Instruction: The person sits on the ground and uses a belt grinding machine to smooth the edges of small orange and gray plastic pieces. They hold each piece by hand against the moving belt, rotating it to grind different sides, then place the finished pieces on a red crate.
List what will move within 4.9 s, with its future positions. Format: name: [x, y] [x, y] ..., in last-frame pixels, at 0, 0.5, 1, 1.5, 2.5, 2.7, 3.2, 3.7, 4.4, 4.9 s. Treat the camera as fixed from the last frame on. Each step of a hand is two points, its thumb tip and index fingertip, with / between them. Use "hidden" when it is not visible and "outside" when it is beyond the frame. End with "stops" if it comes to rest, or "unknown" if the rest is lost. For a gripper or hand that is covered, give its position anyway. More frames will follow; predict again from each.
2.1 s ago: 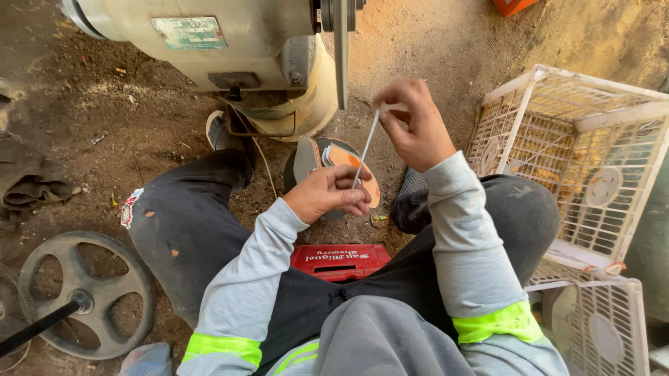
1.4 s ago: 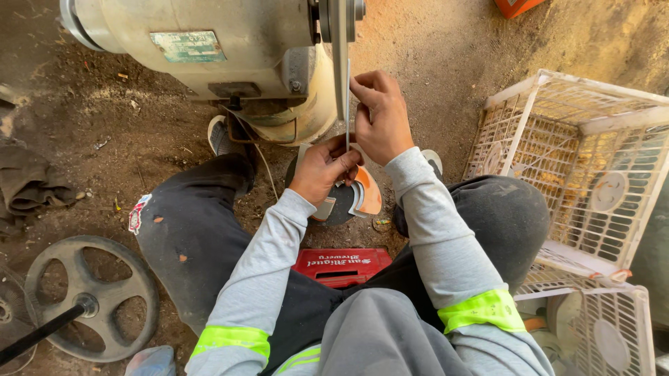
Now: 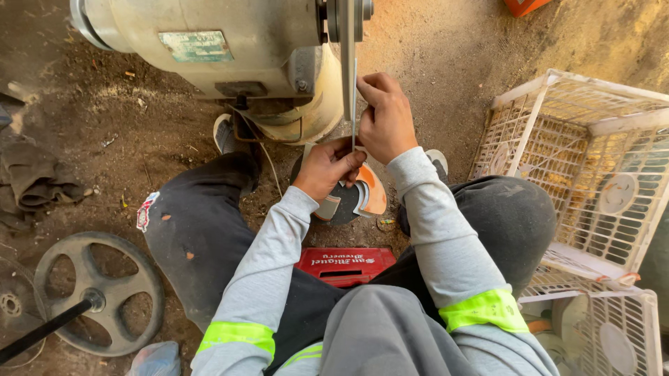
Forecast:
gray curved plastic piece: [354, 108] [358, 105] [351, 117] [360, 104] [375, 163] [368, 138] [356, 107] [358, 115] [362, 118] [351, 116]
left hand: [361, 155]/[366, 148] [363, 153]/[365, 141] [356, 166]/[361, 162] [366, 152]/[367, 147] [373, 207]/[359, 150] [383, 186]/[363, 146] [361, 150]/[368, 139] [368, 168]/[370, 146] [368, 171]/[370, 150] [360, 164]/[366, 146]
right hand: [376, 111]/[357, 81] [380, 108]/[364, 81] [374, 126]/[357, 91] [378, 109]/[361, 75] [390, 154]/[384, 133] [390, 97]/[379, 102] [377, 117]/[357, 81] [381, 115]/[360, 93] [383, 120]/[364, 102] [374, 116]/[354, 94]

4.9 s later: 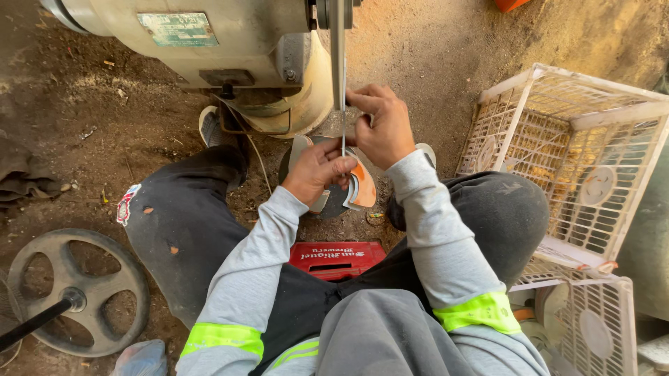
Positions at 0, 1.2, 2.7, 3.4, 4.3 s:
gray curved plastic piece: [344, 113] [357, 141] [344, 104] [349, 86] [364, 120]
left hand: [353, 161]/[358, 144] [353, 191]/[333, 147] [356, 160]/[357, 145] [358, 131]/[356, 140] [363, 174]/[356, 162]
right hand: [367, 114]/[346, 91] [402, 123]/[381, 120] [375, 118]/[351, 84] [368, 92]/[352, 60] [381, 109]/[374, 103]

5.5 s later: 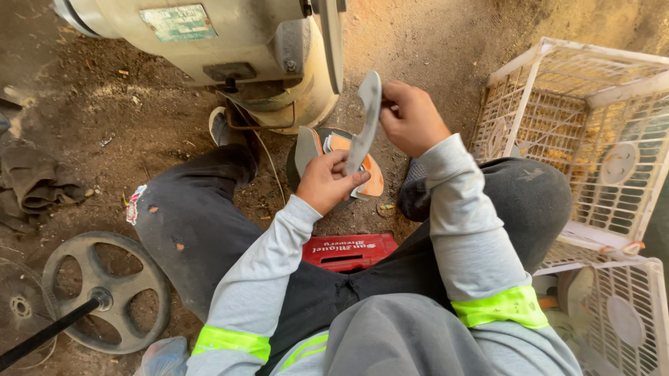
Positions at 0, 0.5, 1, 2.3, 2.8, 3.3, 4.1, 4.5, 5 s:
gray curved plastic piece: [369, 122] [349, 94] [372, 136] [343, 146] [341, 145] [365, 167] stops
gray curved plastic piece: [304, 153] [304, 153] [304, 153] [304, 153] [304, 153] [293, 148] [341, 119] [357, 128] [345, 82]
left hand: [367, 174]/[363, 163] [358, 147]/[361, 145] [357, 177]/[342, 160] [317, 138]/[305, 127] [318, 140]/[305, 129] [296, 131]/[284, 122] [341, 163]/[341, 141] [339, 163]/[348, 134] [361, 139]/[358, 119]
right hand: [384, 108]/[375, 104] [374, 108]/[350, 61] [393, 114]/[378, 106] [368, 154]/[364, 144] [365, 153]/[362, 138] [306, 189]/[313, 166] [336, 154]/[340, 149] [367, 116]/[372, 110] [361, 84]/[355, 64]

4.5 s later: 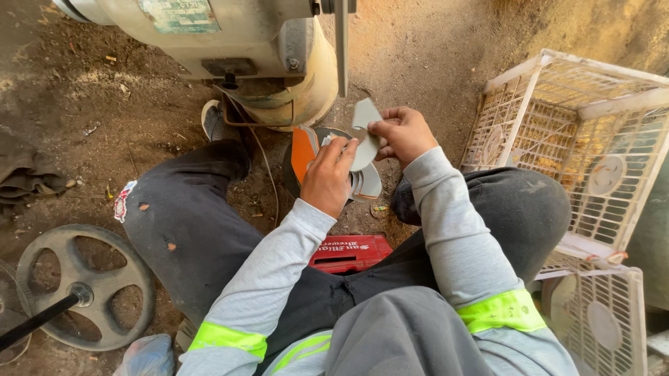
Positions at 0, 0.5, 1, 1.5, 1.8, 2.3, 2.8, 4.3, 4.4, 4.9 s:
gray curved plastic piece: [367, 138] [360, 94] [353, 87] [354, 91] [352, 83] [363, 120] [351, 80] [367, 131] [370, 127] [388, 151]
left hand: [343, 171]/[354, 142] [368, 148]/[364, 127] [361, 144]/[360, 126] [363, 151]/[362, 131] [361, 143]/[360, 122] [347, 167]/[342, 140] [362, 132]/[362, 129] [353, 179]/[346, 153] [366, 181]/[356, 154] [379, 189]/[347, 134]
right hand: [373, 124]/[377, 118] [371, 93]/[366, 73] [374, 101]/[354, 63] [377, 92]/[357, 65] [372, 95]/[354, 53] [393, 110]/[372, 100] [366, 90]/[350, 51] [391, 128]/[371, 117] [387, 130]/[371, 117] [402, 131]/[401, 118]

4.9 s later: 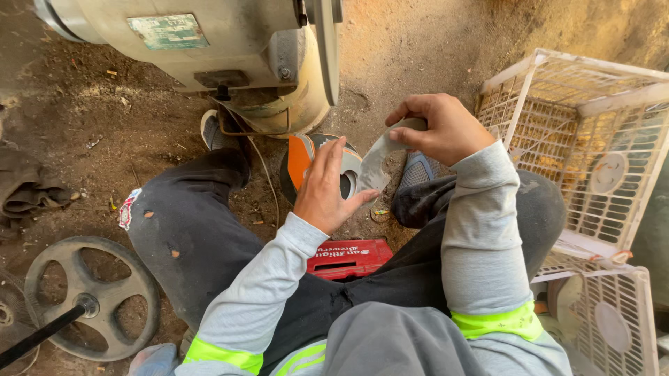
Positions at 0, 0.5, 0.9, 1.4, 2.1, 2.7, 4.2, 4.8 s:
gray curved plastic piece: [380, 155] [353, 106] [344, 103] [348, 113] [352, 119] [352, 125] [345, 110] [350, 120]
left hand: [375, 193]/[340, 139] [364, 153]/[362, 134] [352, 139]/[359, 121] [358, 163]/[352, 132] [360, 170]/[348, 134] [364, 169]/[347, 135] [355, 159]/[356, 136] [356, 171]/[352, 142]
right hand: [395, 135]/[394, 122] [373, 96]/[359, 81] [367, 101]/[345, 67] [375, 107]/[351, 91] [381, 104]/[361, 95] [380, 112]/[360, 108] [366, 108]/[345, 91] [378, 93]/[361, 85]

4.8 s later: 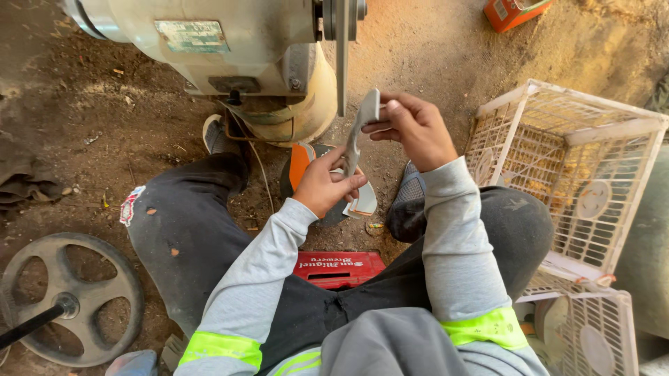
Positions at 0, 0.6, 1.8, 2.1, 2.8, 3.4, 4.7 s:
gray curved plastic piece: [359, 129] [348, 120] [351, 94] [351, 103] [359, 111] [369, 153] [370, 186]
orange curved plastic piece: [299, 166] [299, 166] [299, 166] [299, 166] [299, 166] [299, 166] [342, 162]
left hand: [361, 179]/[358, 151] [353, 165]/[357, 152] [359, 141]/[360, 127] [356, 153]/[360, 147] [369, 164]/[367, 141] [367, 203]/[360, 171] [325, 151]/[309, 140]
right hand: [388, 105]/[372, 97] [372, 123]/[350, 107] [368, 98]/[353, 67] [368, 120]/[351, 80] [380, 111]/[365, 86] [378, 150]/[374, 134] [359, 155]/[362, 129]

